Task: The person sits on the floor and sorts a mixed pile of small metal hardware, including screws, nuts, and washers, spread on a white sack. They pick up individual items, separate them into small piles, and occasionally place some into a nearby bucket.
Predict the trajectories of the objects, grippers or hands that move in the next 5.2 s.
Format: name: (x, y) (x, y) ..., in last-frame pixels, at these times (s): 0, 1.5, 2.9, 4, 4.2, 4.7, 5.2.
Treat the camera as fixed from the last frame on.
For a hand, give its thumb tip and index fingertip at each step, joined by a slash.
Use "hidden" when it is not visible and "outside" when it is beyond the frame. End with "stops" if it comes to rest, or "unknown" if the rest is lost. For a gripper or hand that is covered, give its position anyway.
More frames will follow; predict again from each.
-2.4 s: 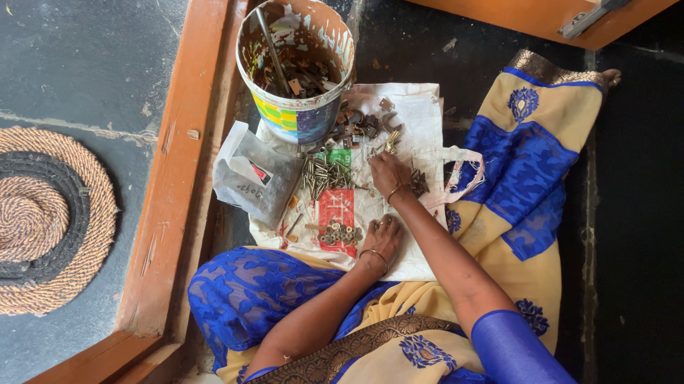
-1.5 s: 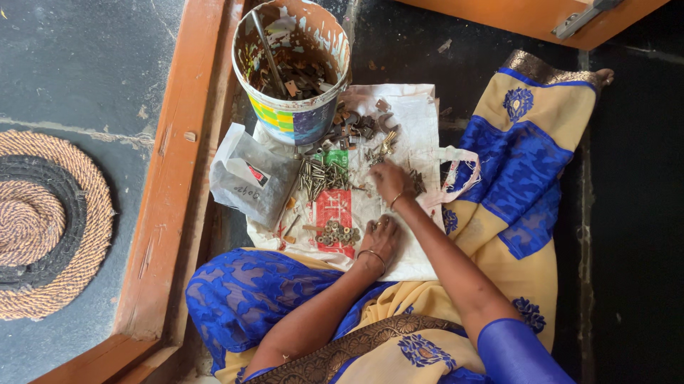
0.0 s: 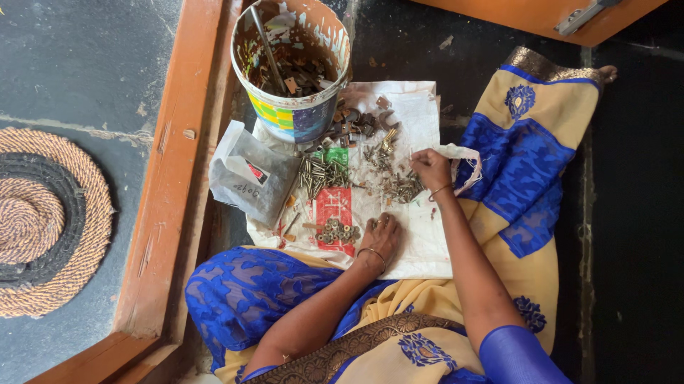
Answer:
right hand: (411, 162)/(412, 159) (375, 157)/(371, 157) (374, 158)/(373, 156) (388, 158)/(385, 156) (400, 157)/(400, 158) (388, 163)/(389, 163) (402, 160)/(401, 153)

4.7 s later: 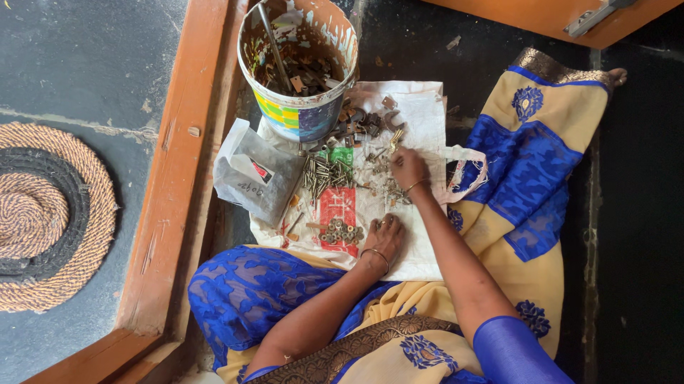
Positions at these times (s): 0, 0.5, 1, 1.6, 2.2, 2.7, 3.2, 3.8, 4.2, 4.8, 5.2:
long dark metal screw: hidden hidden hidden (401, 161) (397, 155) (403, 162) (374, 170) (370, 181) (409, 168) stops
right hand: (391, 164)/(392, 163) (405, 160)/(404, 153) (415, 153)/(418, 146) (411, 161)/(408, 158) (410, 164)/(409, 163) (413, 168)/(411, 164) (382, 174)/(381, 172) (378, 181)/(375, 177) (409, 169)/(408, 169) (419, 173)/(415, 172) (420, 172)/(418, 171)

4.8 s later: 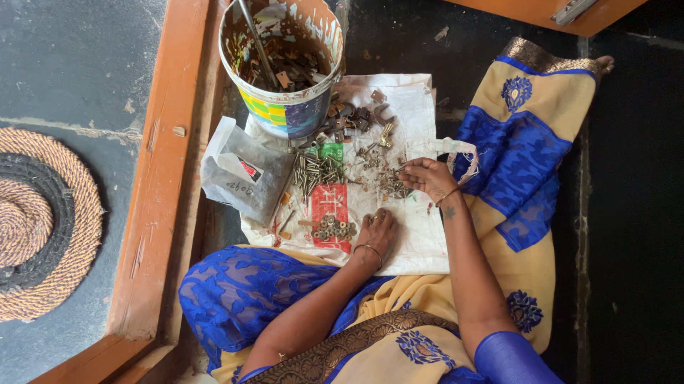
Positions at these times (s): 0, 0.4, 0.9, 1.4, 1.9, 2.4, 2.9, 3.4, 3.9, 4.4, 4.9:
long dark metal screw: (400, 169) (402, 166) (406, 162) (361, 171) (360, 173) (328, 199) (318, 208) (319, 208) hidden hidden hidden
left hand: (389, 233)/(391, 221) (388, 234)/(390, 221) (388, 233)/(391, 221) (388, 234)/(392, 221) (389, 234)/(392, 221) (393, 239)/(396, 225) (396, 244)/(401, 242) (394, 235)/(397, 235) (395, 236)/(397, 222) stops
right hand: (411, 168)/(408, 166) (412, 166)/(411, 165) (403, 165)/(404, 164) (371, 167)/(370, 167) (363, 172)/(362, 171) (339, 201)/(329, 192) (328, 212)/(325, 216) (331, 214)/(328, 214) (334, 170)/(331, 165) (378, 149)/(372, 149) (377, 150)/(374, 140)

